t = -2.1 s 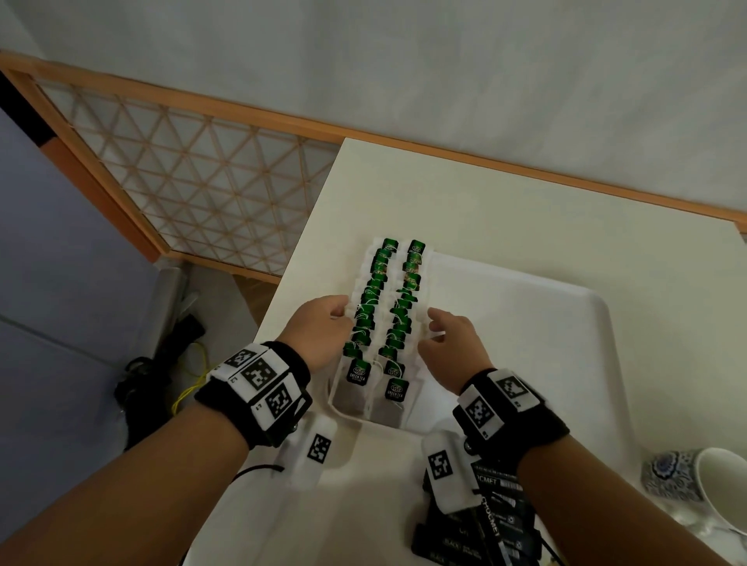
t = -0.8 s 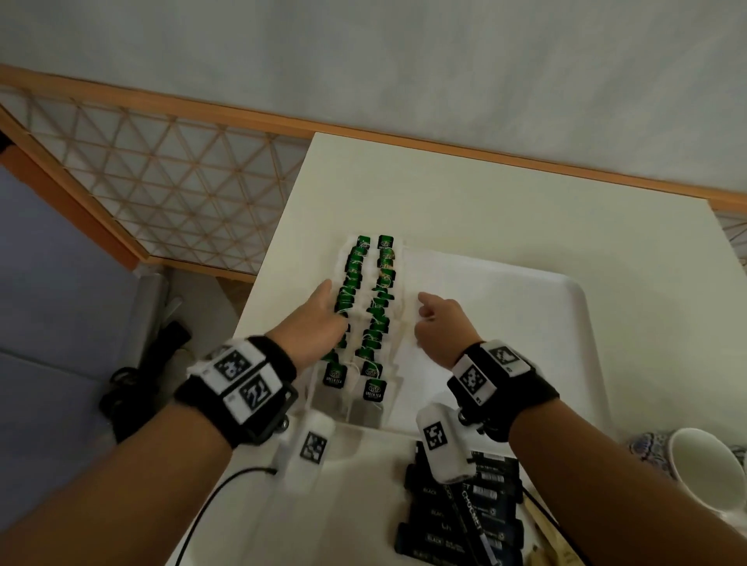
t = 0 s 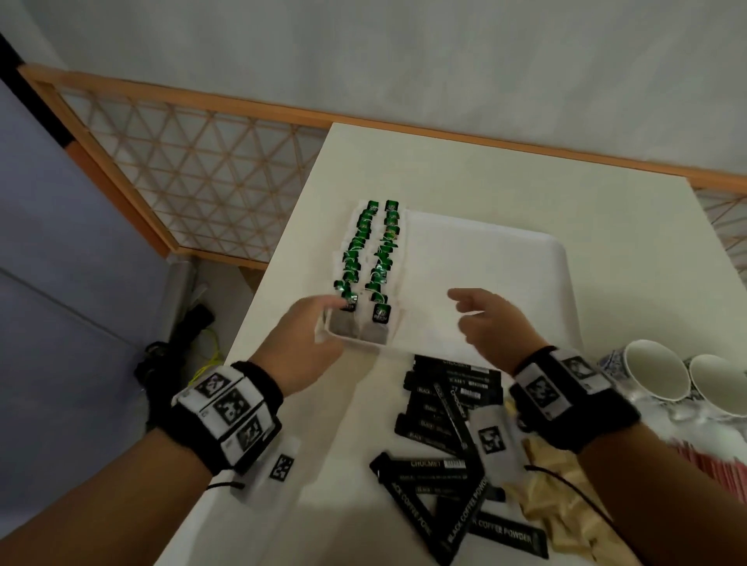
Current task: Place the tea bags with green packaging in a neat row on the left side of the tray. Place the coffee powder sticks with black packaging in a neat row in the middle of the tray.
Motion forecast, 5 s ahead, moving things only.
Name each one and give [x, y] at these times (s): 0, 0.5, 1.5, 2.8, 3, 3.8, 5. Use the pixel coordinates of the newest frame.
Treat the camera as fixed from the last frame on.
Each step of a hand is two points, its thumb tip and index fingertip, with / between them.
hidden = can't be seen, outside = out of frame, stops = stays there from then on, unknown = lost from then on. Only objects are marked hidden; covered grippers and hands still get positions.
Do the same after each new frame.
bunch of black coffee sticks: [453, 449] [448, 431] [421, 410] [420, 415] [415, 408] [411, 393] [393, 374]
left hand: [336, 337]/[346, 297] [455, 542]/[455, 477] [366, 474]/[384, 444] [403, 470]/[432, 366] [407, 445]/[425, 375] [410, 404]/[410, 383] [360, 326]/[382, 343]
right hand: [464, 321]/[446, 295] [496, 524]/[491, 492] [446, 488]/[455, 376] [434, 498]/[441, 376] [423, 464]/[431, 369] [420, 413]/[420, 397] [423, 405]/[416, 391]

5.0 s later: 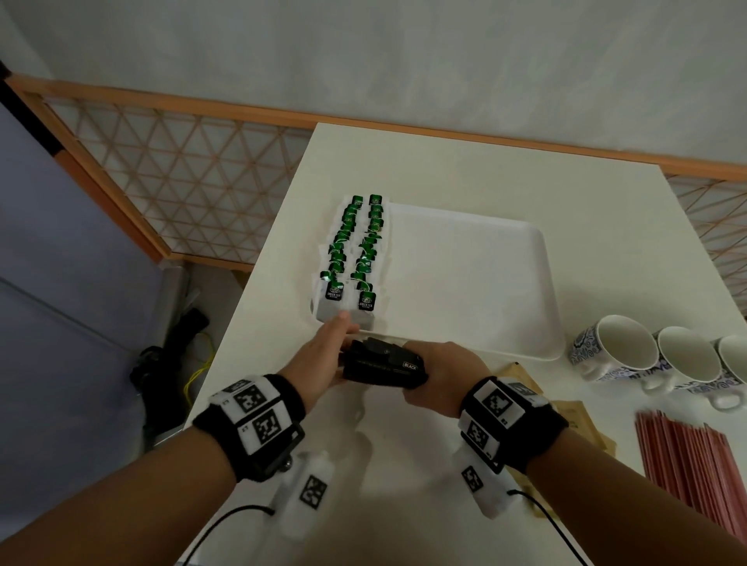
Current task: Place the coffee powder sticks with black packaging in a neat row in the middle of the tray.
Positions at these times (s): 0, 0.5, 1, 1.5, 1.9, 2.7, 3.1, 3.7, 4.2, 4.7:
bunch of black coffee sticks: [383, 363] [389, 364] [390, 310] [370, 285] [357, 277] [339, 273] [331, 275] [328, 251] [346, 225] [358, 233]
black coffee stick: hidden hidden hidden hidden hidden [408, 273] [395, 273] [420, 226] [419, 218] [417, 207]
left hand: [344, 310]/[366, 327] [401, 351]/[388, 337] [415, 311]/[408, 308] [409, 286]/[414, 287] [382, 263]/[388, 270] [370, 259]/[371, 268] [361, 271]/[363, 274] [354, 237]/[359, 246] [371, 216]/[370, 222] [386, 219]/[385, 226]
right hand: [408, 384]/[400, 372] [393, 400]/[377, 343] [396, 349]/[393, 327] [377, 340]/[395, 258] [392, 315]/[386, 281] [430, 284]/[423, 266] [432, 280]/[425, 261] [453, 229]/[450, 218] [449, 216]/[450, 209] [431, 198]/[429, 198]

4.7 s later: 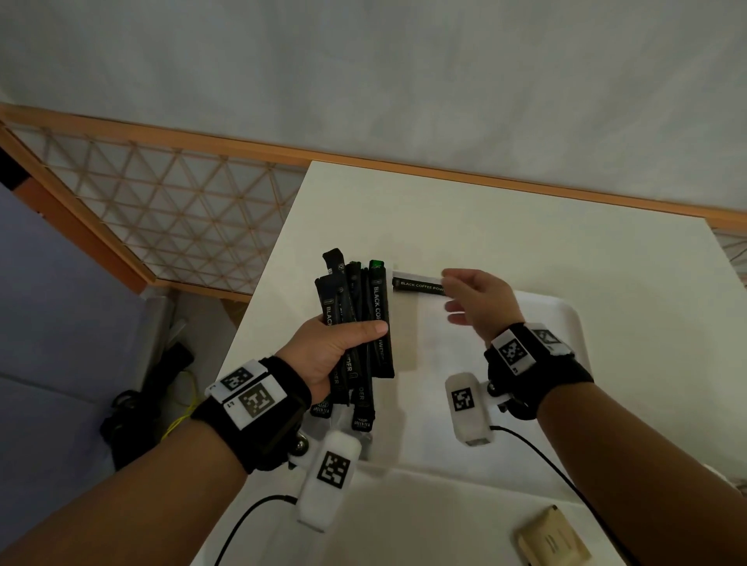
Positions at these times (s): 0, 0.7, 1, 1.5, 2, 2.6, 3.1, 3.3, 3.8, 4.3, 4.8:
bunch of black coffee sticks: [351, 336] [358, 345] [347, 337] [345, 335] [349, 336] [353, 340] [351, 340] [349, 346] [354, 349] [352, 345] [340, 327]
black coffee stick: [381, 319] [398, 335] [396, 303] [430, 305] stops
black coffee stick: hidden hidden hidden hidden hidden [382, 332] [395, 310] [435, 313] stops
black coffee stick: hidden hidden hidden hidden hidden hidden hidden hidden hidden [380, 372] [393, 347]
left hand: [389, 327]/[386, 320] [396, 341]/[395, 326] [382, 323]/[381, 323] [376, 327]/[375, 329] [384, 328]/[381, 324] [391, 330]/[385, 322] [387, 324]/[386, 324] [384, 326]/[377, 334] [386, 332]/[381, 336] [393, 339]/[388, 330] [381, 319]/[381, 314]
right hand: [445, 279]/[441, 275] [396, 313]/[383, 304] [420, 324]/[409, 310] [462, 297]/[451, 291] [444, 305]/[435, 300] [437, 307]/[432, 298] [404, 325]/[391, 312] [453, 310]/[436, 305] [451, 311]/[442, 307] [442, 319]/[433, 314] [389, 362]/[388, 347]

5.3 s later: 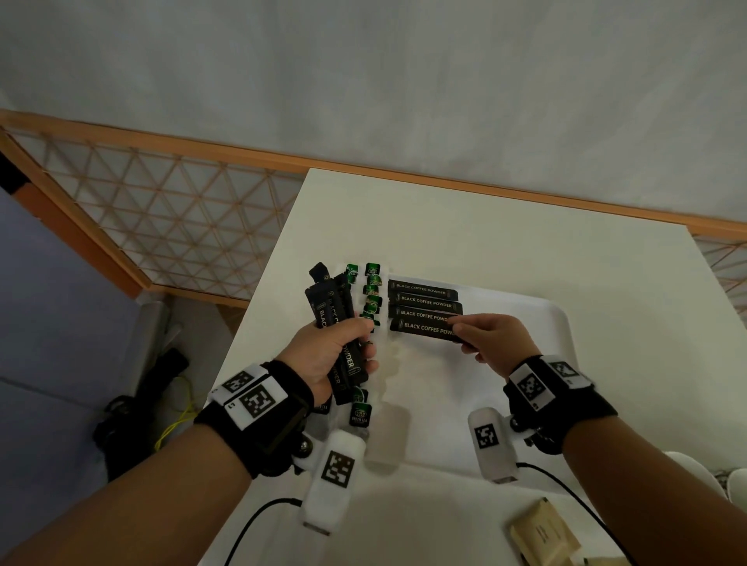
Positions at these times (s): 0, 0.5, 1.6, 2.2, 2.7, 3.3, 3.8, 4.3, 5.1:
bunch of black coffee sticks: [337, 334] [349, 338] [350, 346] [347, 343] [345, 340] [348, 340] [347, 346] [349, 346] [342, 342]
black coffee stick: hidden hidden [410, 328] [430, 355] [423, 347] stops
black coffee stick: hidden hidden hidden hidden [371, 334] [382, 334] [417, 319] [428, 362] [423, 356]
left hand: [375, 324]/[368, 323] [386, 330]/[380, 329] [391, 345]/[385, 327] [379, 342]/[379, 332] [378, 335]/[377, 329] [386, 338]/[386, 327] [384, 335]/[383, 329] [384, 344]/[382, 339] [376, 337]/[376, 322]
right hand: [457, 326]/[448, 322] [450, 331]/[438, 327] [421, 305]/[406, 306] [433, 335]/[423, 329] [425, 348]/[417, 341] [416, 324]/[410, 331] [422, 328]/[411, 337] [422, 358]/[413, 344] [428, 356]/[416, 351]

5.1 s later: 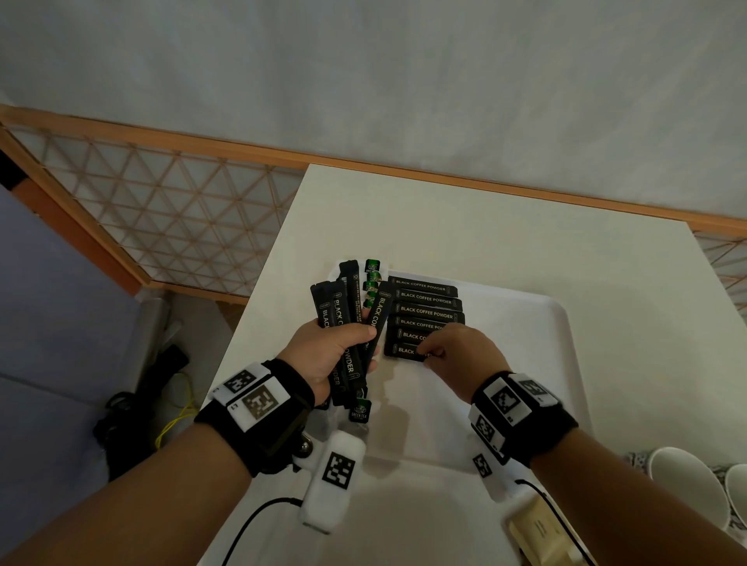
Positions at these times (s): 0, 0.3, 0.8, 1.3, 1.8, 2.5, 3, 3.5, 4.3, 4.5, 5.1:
bunch of black coffee sticks: [341, 337] [343, 339] [355, 350] [349, 346] [343, 341] [344, 342] [346, 345] [348, 348] [363, 366] [358, 369] [340, 352]
black coffee stick: [376, 323] [383, 334] [403, 336] [422, 326] [430, 371] stops
black coffee stick: hidden hidden hidden hidden hidden hidden hidden hidden [399, 346] [423, 328] [417, 337]
left hand: [376, 332]/[376, 318] [379, 335]/[380, 318] [390, 348]/[393, 331] [386, 340]/[382, 328] [382, 336]/[375, 325] [383, 338]/[377, 327] [384, 338]/[379, 326] [385, 339]/[386, 324] [407, 363]/[405, 355] [395, 336]/[408, 350] [378, 344]/[374, 327]
right hand: [427, 352]/[415, 347] [418, 332]/[411, 335] [420, 295]/[406, 307] [426, 321]/[409, 312] [437, 353]/[418, 349] [478, 383]/[477, 326] [453, 375]/[464, 319] [416, 374]/[430, 316] [406, 327]/[405, 333] [422, 326]/[430, 326] [465, 321]/[443, 317]

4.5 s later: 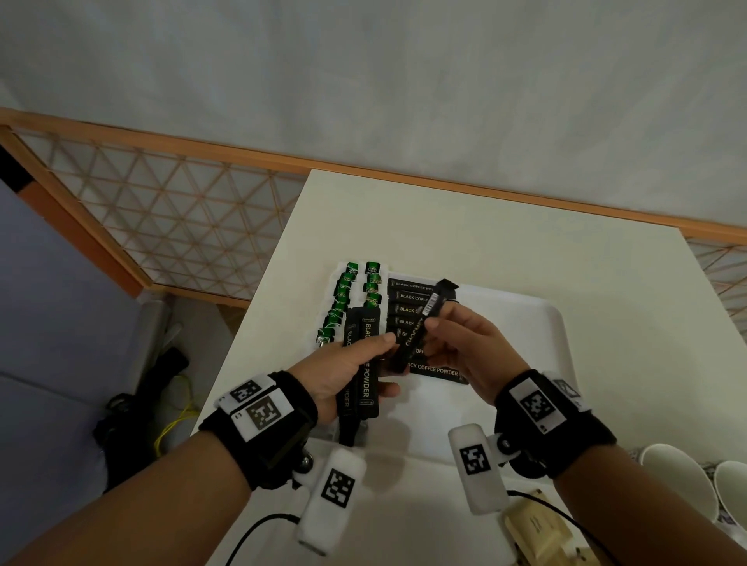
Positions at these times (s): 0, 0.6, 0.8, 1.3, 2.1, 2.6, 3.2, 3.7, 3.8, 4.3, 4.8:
bunch of black coffee sticks: [358, 366] [341, 350] [345, 352] [339, 349] [340, 352] [348, 358] [366, 374] [376, 380] [374, 379] [372, 378] [375, 372]
black coffee stick: [421, 326] [416, 335] [419, 338] [424, 390] stops
black coffee stick: hidden hidden hidden hidden hidden hidden hidden [410, 389] [405, 391] [404, 377] [411, 360]
left hand: [395, 335]/[407, 348] [378, 342]/[374, 326] [378, 343]/[376, 328] [373, 334]/[370, 325] [376, 339]/[373, 330] [385, 343]/[382, 332] [399, 359]/[406, 347] [414, 378]/[428, 362] [409, 378]/[423, 364] [407, 386]/[416, 361] [413, 360]/[413, 347]
right hand: [420, 325]/[428, 325] [462, 321]/[441, 317] [454, 336]/[445, 332] [460, 390]/[462, 380] [425, 386]/[423, 378] [484, 374]/[480, 345] [470, 354]/[468, 326] [409, 361]/[408, 366] [408, 372]/[406, 370] [427, 347]/[426, 329] [409, 377]/[406, 380]

